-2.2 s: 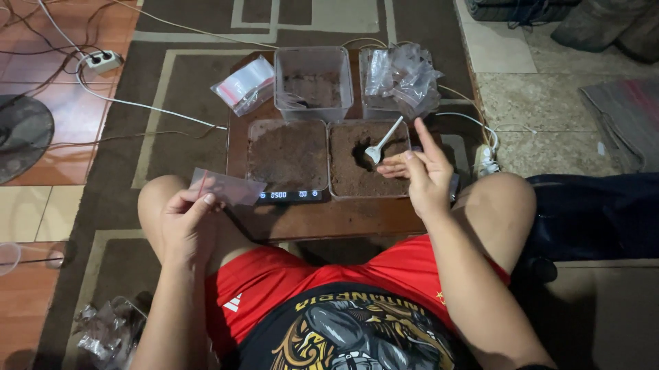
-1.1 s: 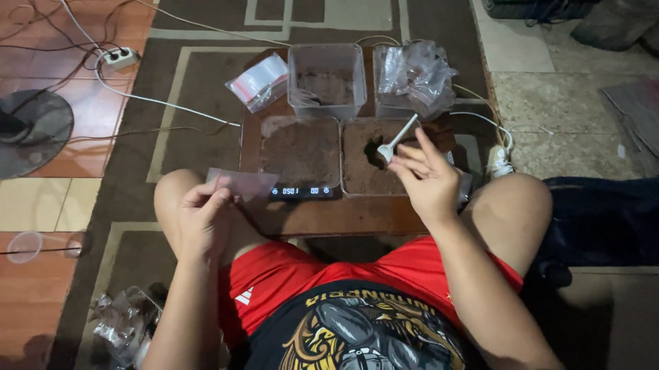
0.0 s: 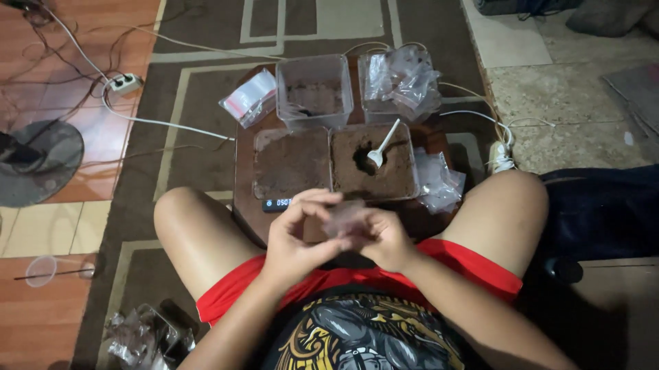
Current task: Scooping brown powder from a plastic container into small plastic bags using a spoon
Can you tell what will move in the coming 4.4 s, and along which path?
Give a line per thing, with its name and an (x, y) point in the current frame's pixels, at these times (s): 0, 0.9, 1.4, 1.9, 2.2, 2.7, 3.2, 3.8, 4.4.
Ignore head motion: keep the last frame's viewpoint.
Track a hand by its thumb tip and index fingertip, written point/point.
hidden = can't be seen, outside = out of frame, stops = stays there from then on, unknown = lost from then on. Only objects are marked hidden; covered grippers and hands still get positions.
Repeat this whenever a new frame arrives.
small clear zip bag: (346, 219) (330, 228) (222, 217) (181, 208) (189, 205) (193, 209) (193, 208) (191, 200) (188, 206)
white plastic spoon: (384, 144) (384, 144) (384, 144) (374, 149) (380, 150) (427, 137) (397, 151) (395, 148) (379, 149)
left hand: (354, 242)/(331, 224) (353, 242)/(327, 234) (234, 210)/(233, 201) (150, 190)/(182, 175) (149, 185)/(192, 176) (154, 188)/(197, 178) (157, 187)/(198, 177) (150, 192)/(189, 172) (150, 189)/(186, 178)
right hand: (330, 246)/(337, 235) (340, 241)/(340, 208) (362, 206)/(354, 188) (376, 146)/(371, 145) (392, 148)/(383, 148) (451, 131)/(438, 135) (410, 144)/(401, 147) (405, 148)/(400, 142) (384, 152)/(382, 149)

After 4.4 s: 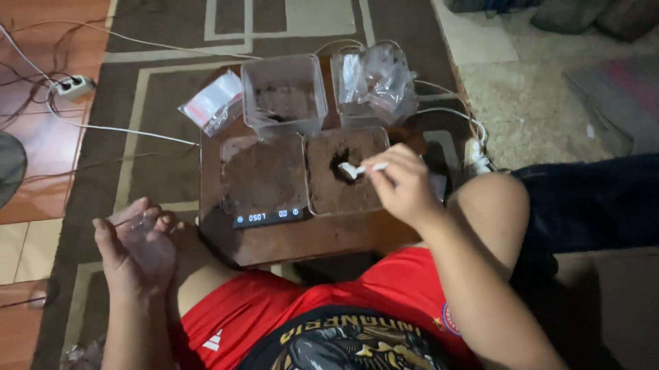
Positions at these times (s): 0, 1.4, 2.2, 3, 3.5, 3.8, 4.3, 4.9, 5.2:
small clear zip bag: (144, 238) (159, 221) stops
left hand: (95, 223)/(141, 205) (142, 216)/(149, 187) (143, 217)/(149, 190) (141, 215)/(147, 186) (144, 214)/(149, 185) stops

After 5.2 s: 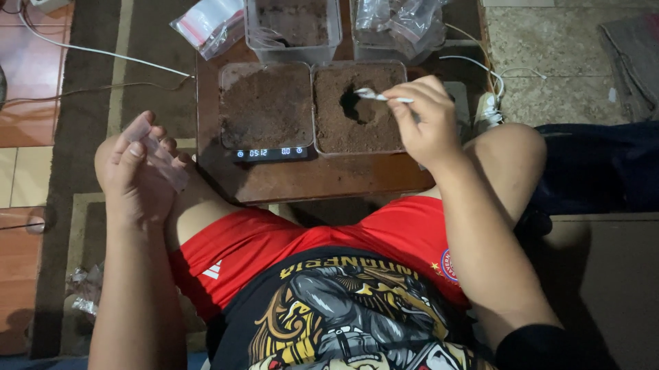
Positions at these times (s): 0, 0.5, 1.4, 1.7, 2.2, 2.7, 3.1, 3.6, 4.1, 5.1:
small clear zip bag: (154, 154) (156, 153) (158, 153) (182, 132) (330, 98) (365, 96) (349, 94) (344, 94) (353, 95) (358, 97)
white plastic spoon: (383, 97) (378, 106) (387, 99) (391, 103) (434, 78) (411, 99) (428, 87) (432, 85) (406, 98) (413, 91)
left hand: (140, 145)/(144, 117) (138, 145)/(143, 114) (137, 145)/(139, 113) (188, 145)/(175, 112) (341, 125)/(329, 74) (377, 118)/(371, 76) (361, 114)/(352, 73) (355, 113)/(339, 76) (363, 117)/(354, 80) (366, 119)/(358, 81)
right hand: (391, 103)/(384, 97) (387, 106)/(381, 103) (398, 99)/(394, 90) (397, 102)/(395, 95) (467, 71)/(457, 69) (419, 98)/(408, 99) (438, 86)/(429, 89) (465, 76)/(454, 75) (428, 99)/(414, 100) (439, 87)/(430, 85)

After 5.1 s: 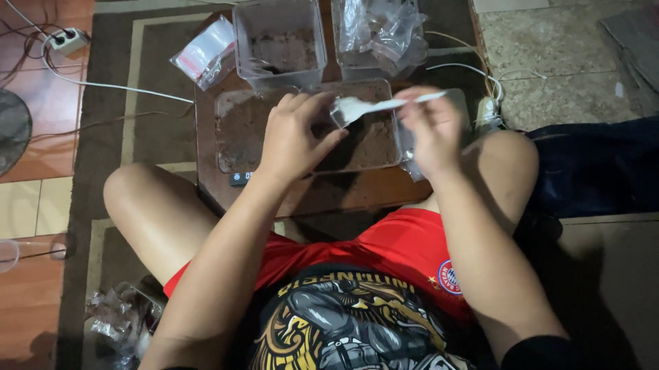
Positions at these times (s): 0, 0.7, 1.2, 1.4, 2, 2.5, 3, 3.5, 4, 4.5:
small clear zip bag: (334, 113) (329, 111) (333, 114) (327, 111) (324, 111) (325, 115) (317, 105) (327, 121) (290, 62) (292, 90)
white plastic spoon: (386, 105) (392, 109) (376, 117) (394, 101) (401, 103) (388, 104) (391, 112) (370, 122) (369, 122) (391, 95)
left hand: (343, 134)/(332, 98) (337, 133)/(324, 97) (340, 135)/(332, 101) (335, 130)/(324, 99) (332, 130)/(319, 96) (336, 135)/(322, 101) (335, 124)/(308, 85) (339, 136)/(328, 102) (301, 81)/(282, 39) (309, 107)/(284, 66)
right hand: (410, 99)/(403, 98) (409, 99)/(402, 97) (386, 117)/(379, 116) (427, 98)/(415, 94) (433, 94)/(422, 91) (422, 102)/(409, 98) (410, 104)/(402, 100) (384, 120)/(376, 119) (380, 124)/(376, 117) (425, 80)/(419, 85)

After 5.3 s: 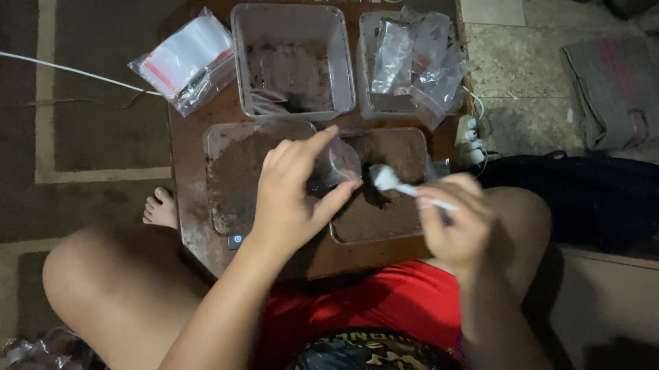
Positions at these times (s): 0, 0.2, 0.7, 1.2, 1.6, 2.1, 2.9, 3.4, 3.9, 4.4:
small clear zip bag: (337, 165) (336, 164) (347, 171) (347, 170) (350, 172) (351, 176) stops
white plastic spoon: (410, 190) (415, 181) (437, 177) (416, 185) (437, 173) (414, 202) (446, 178) (451, 180) (444, 181) (411, 206)
left hand: (355, 186)/(334, 131) (352, 180)/(334, 132) (355, 188)/(352, 144) (356, 190)/(346, 136) (357, 188)/(353, 148) (360, 190)/(357, 152) stops
right hand: (422, 197)/(419, 191) (433, 185)/(429, 176) (481, 187)/(476, 181) (431, 188)/(427, 178) (475, 168)/(471, 169) (445, 218)/(432, 214) (489, 179)/(479, 174) (477, 194)/(467, 188) (483, 180)/(473, 175) (430, 220)/(425, 220)

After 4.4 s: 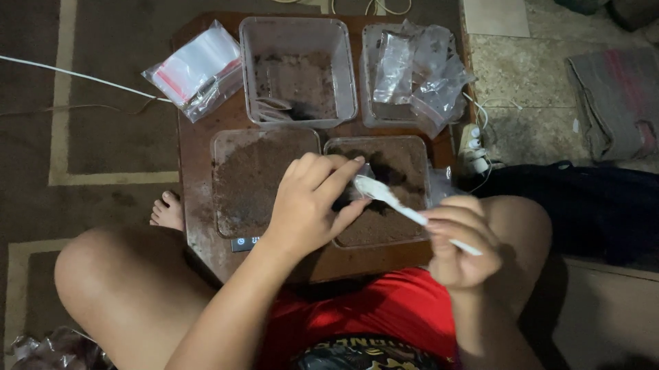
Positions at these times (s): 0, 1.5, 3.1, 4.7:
small clear zip bag: (359, 182) (353, 175) (346, 170) hidden
white plastic spoon: (412, 214) (461, 195) (420, 201) hidden
left hand: (364, 195)/(363, 159) (359, 192)/(354, 150) (353, 184)/(344, 143) unknown
right hand: (429, 227)/(425, 228) (484, 216)/(475, 211) (435, 209)/(421, 206) (405, 240)/(405, 234)

